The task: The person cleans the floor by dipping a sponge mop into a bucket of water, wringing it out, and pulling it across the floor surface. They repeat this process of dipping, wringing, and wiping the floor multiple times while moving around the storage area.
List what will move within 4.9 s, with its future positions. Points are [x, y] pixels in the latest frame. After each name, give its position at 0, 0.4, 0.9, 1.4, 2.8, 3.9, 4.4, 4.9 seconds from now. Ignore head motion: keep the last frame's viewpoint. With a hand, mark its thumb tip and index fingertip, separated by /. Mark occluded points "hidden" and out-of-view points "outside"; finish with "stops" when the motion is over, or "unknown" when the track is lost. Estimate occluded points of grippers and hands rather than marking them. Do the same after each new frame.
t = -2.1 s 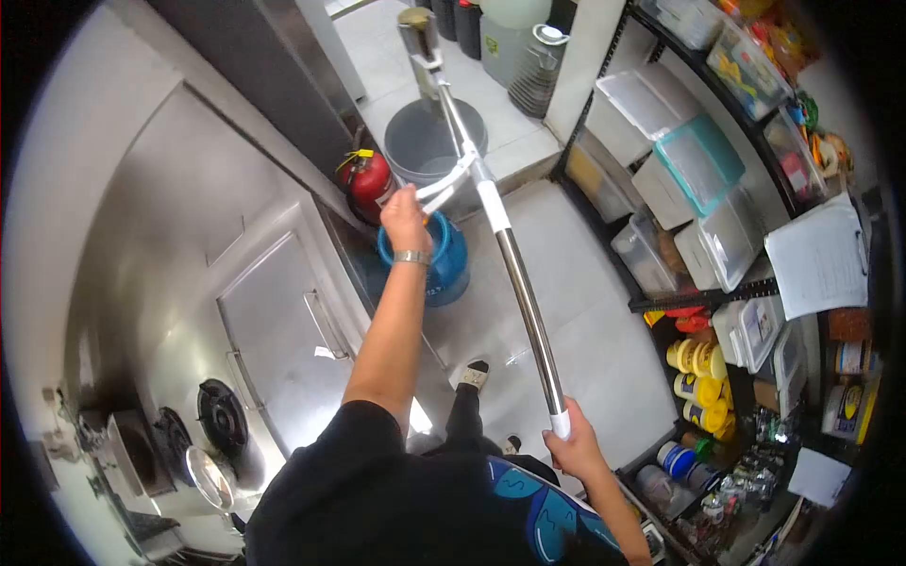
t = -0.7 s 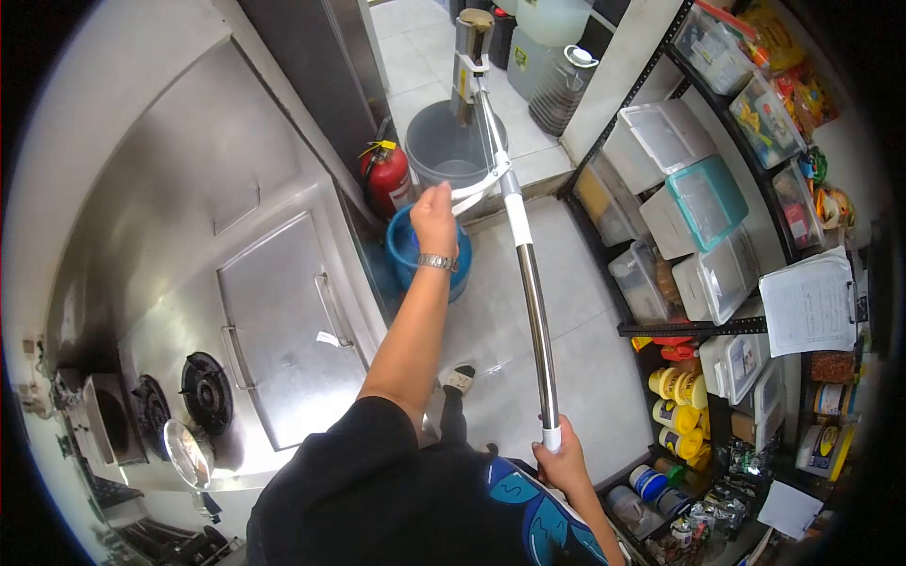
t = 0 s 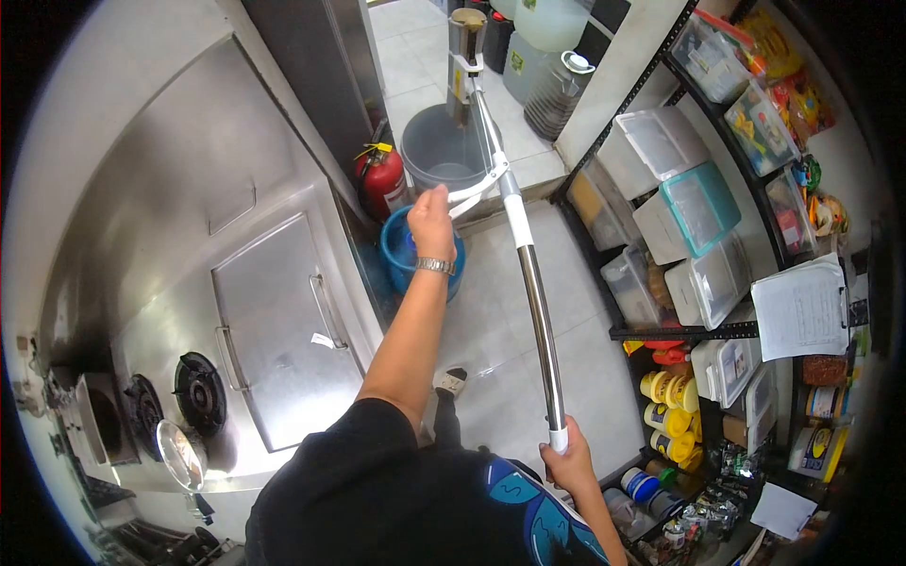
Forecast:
sponge mop with silver and white handle: [515, 215] [518, 214] [527, 207] [508, 219] [500, 234] [588, 430] [552, 547] [561, 545]
left hand: [439, 188]/[447, 201] [441, 181]/[447, 196] [437, 121]/[441, 135] [423, 131]/[426, 141] [426, 202]/[429, 215] [615, 311]/[617, 301] [451, 445]/[448, 435] [441, 446]/[446, 434]
right hand: [544, 449]/[552, 420] [544, 447]/[552, 420] [550, 444]/[558, 414] [536, 433]/[545, 408] [533, 404]/[540, 379] [528, 565]/[536, 547] outside [536, 536]/[534, 537]

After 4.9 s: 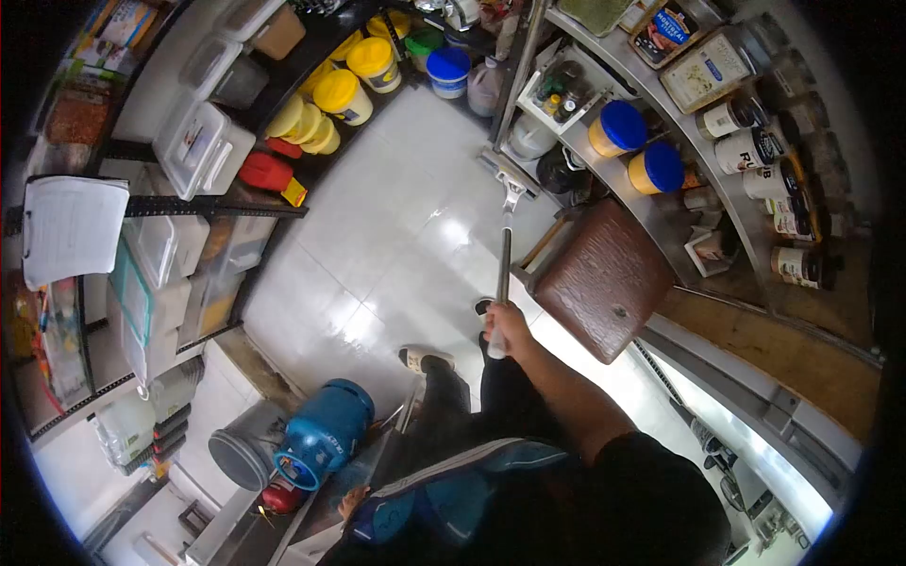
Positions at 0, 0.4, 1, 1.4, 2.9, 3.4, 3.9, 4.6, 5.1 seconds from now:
sponge mop with silver and white handle: [507, 243] [447, 219] [434, 247] [455, 235] [476, 212] [473, 201] [437, 198] [420, 212] [452, 164]
left hand: [374, 490]/[365, 484] [372, 494]/[362, 489] [367, 496]/[363, 493] [368, 495]/[364, 494] [363, 499]/[361, 500] [368, 498]/[365, 494] [356, 502]/[351, 499] [356, 499]/[351, 498] [350, 491]/[349, 493]
right hand: [487, 311]/[490, 311] [403, 242]/[405, 243] [401, 285]/[403, 285] [437, 258]/[439, 257] [513, 204]/[517, 201] [530, 124]/[527, 114] [462, 145]/[460, 132] [459, 158]/[448, 144] [499, 99]/[492, 79]

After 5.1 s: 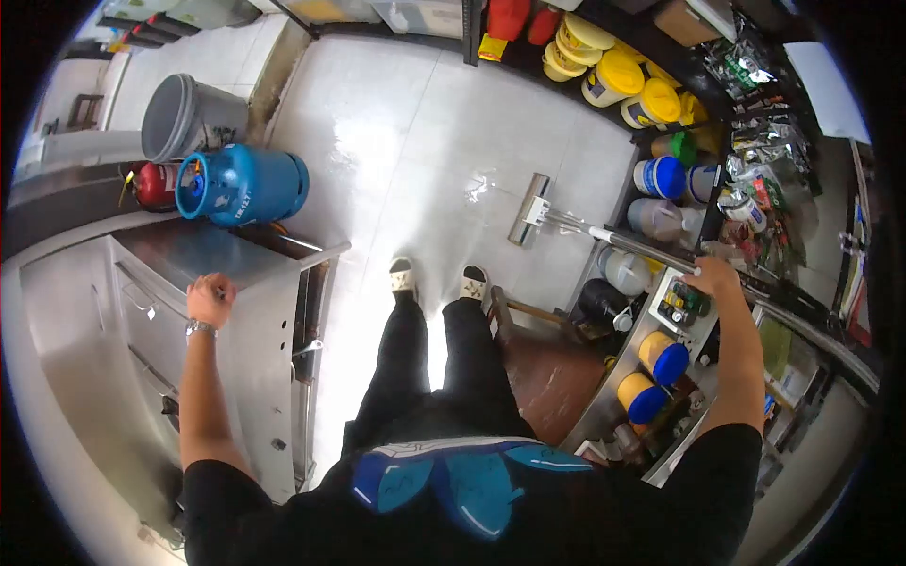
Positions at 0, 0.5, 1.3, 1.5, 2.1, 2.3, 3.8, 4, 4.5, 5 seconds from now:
sponge mop with silver and white handle: [616, 239] [567, 219] [406, 180] [404, 182] [585, 220] [575, 205] [491, 237] [472, 242] [361, 200] [394, 200]
right hand: [687, 279]/[698, 264] [648, 263]/[658, 256] [461, 221]/[475, 223] [459, 229]/[470, 234] [663, 286]/[671, 285] [660, 258]/[669, 254] [602, 311]/[602, 294] [572, 308]/[575, 294] [416, 246]/[423, 238] [485, 257]/[486, 247]

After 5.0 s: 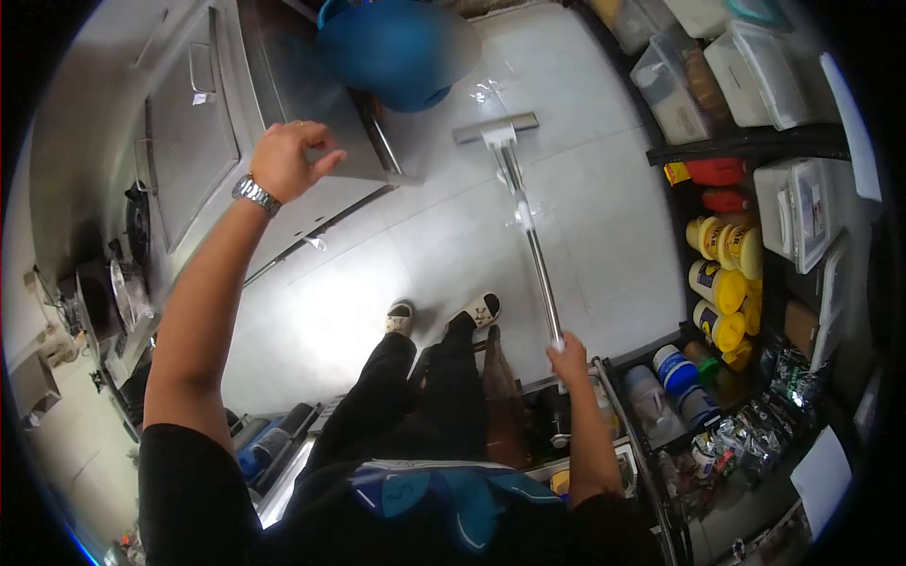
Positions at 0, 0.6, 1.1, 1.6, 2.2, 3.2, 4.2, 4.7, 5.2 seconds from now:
sponge mop with silver and white handle: [528, 226] [539, 230] [510, 107] [494, 52] [487, 35] [506, 17] outside [508, 12] [521, 6]
left hand: [337, 156]/[323, 148] [339, 160]/[325, 150] [341, 170]/[326, 151] [335, 168]/[329, 154] [332, 153]/[323, 146] [334, 126]/[305, 92] [308, 95]/[243, 78] [360, 18]/outside [518, 5]/outside
right hand: [551, 347]/[557, 339] [540, 332]/[547, 326] [519, 185]/[524, 185] [519, 118]/[529, 116] [517, 91]/[530, 90] [549, 61]/[546, 69] [547, 36]/[551, 43] [548, 46]/[552, 43] [573, 37]/[571, 34]

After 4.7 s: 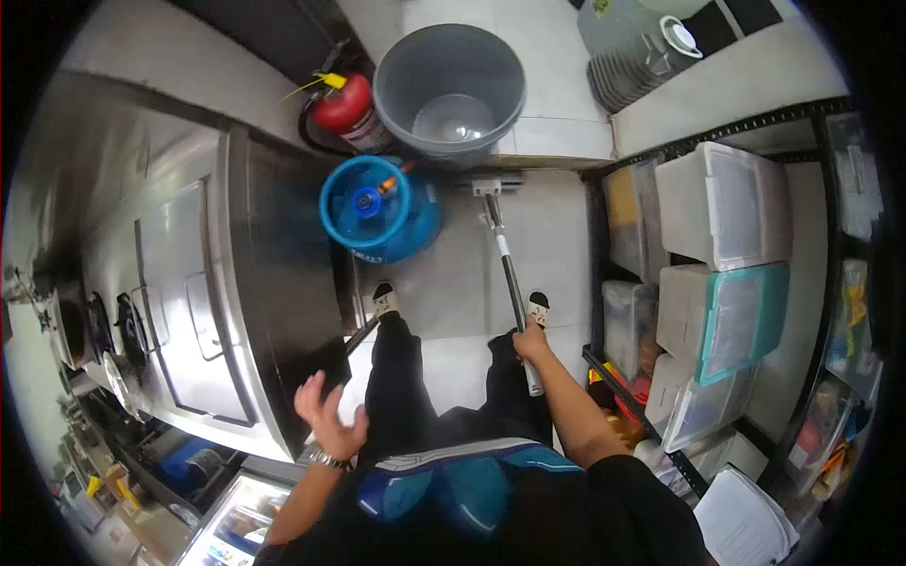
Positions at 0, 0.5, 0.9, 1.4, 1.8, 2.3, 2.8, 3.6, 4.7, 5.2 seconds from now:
sponge mop with silver and white handle: [507, 266] [525, 252] [533, 249] [572, 330] [601, 377] [589, 311] [554, 283] [564, 257] [575, 253] [573, 257]
left hand: [358, 407]/[339, 387] [510, 306]/[512, 279] [471, 309]/[469, 292] [504, 294]/[496, 285] [518, 280]/[529, 281] [457, 120]/[464, 126] [435, 149]/[436, 168] [430, 196]/[437, 219] [446, 197]/[453, 222] [444, 130]/[449, 150]
right hand: [517, 336]/[526, 320] [547, 323]/[551, 306] [560, 311]/[558, 299] [609, 444]/[608, 424] [627, 534]/[628, 505] [608, 493]/[608, 461] [591, 433]/[574, 431] [593, 409]/[582, 410] [595, 408]/[589, 412] [581, 425]/[581, 426]

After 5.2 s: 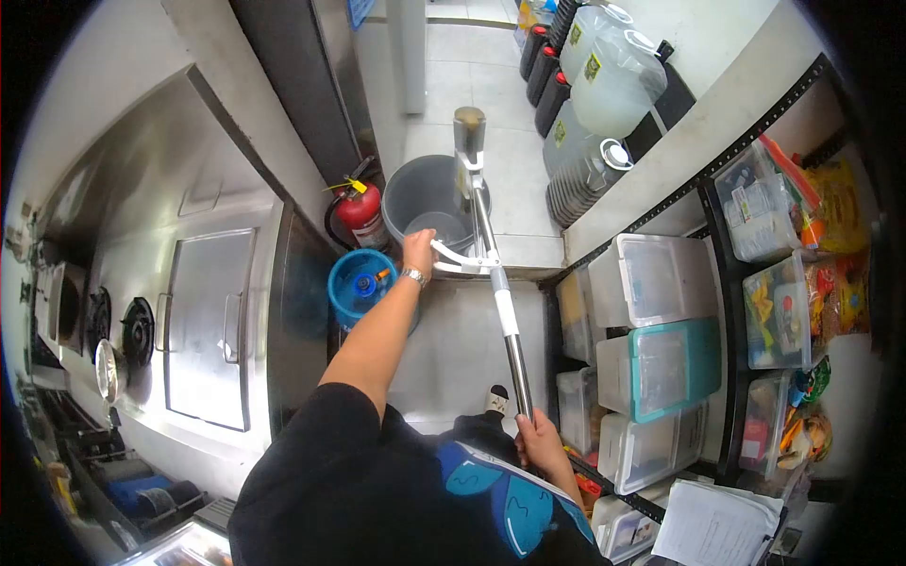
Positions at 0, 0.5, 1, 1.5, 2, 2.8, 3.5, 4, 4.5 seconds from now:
sponge mop with silver and white handle: [504, 304] [496, 319] [499, 296] [506, 295] [514, 312] [563, 387] [503, 396] [485, 370] [476, 354]
left hand: [431, 229]/[433, 242] [460, 216]/[458, 231] [436, 278]/[440, 283] [441, 276]/[443, 287] [433, 262]/[434, 274] [556, 263]/[543, 269] [327, 370]/[330, 363] [300, 385]/[305, 378] [301, 385]/[302, 378]
right hand: [518, 417]/[519, 424] [516, 430]/[517, 437] [515, 397]/[519, 406] [522, 403]/[527, 411] [532, 418]/[534, 423] [573, 509]/[582, 481] [510, 436]/[513, 434] [481, 404]/[484, 402] [469, 383]/[472, 382]

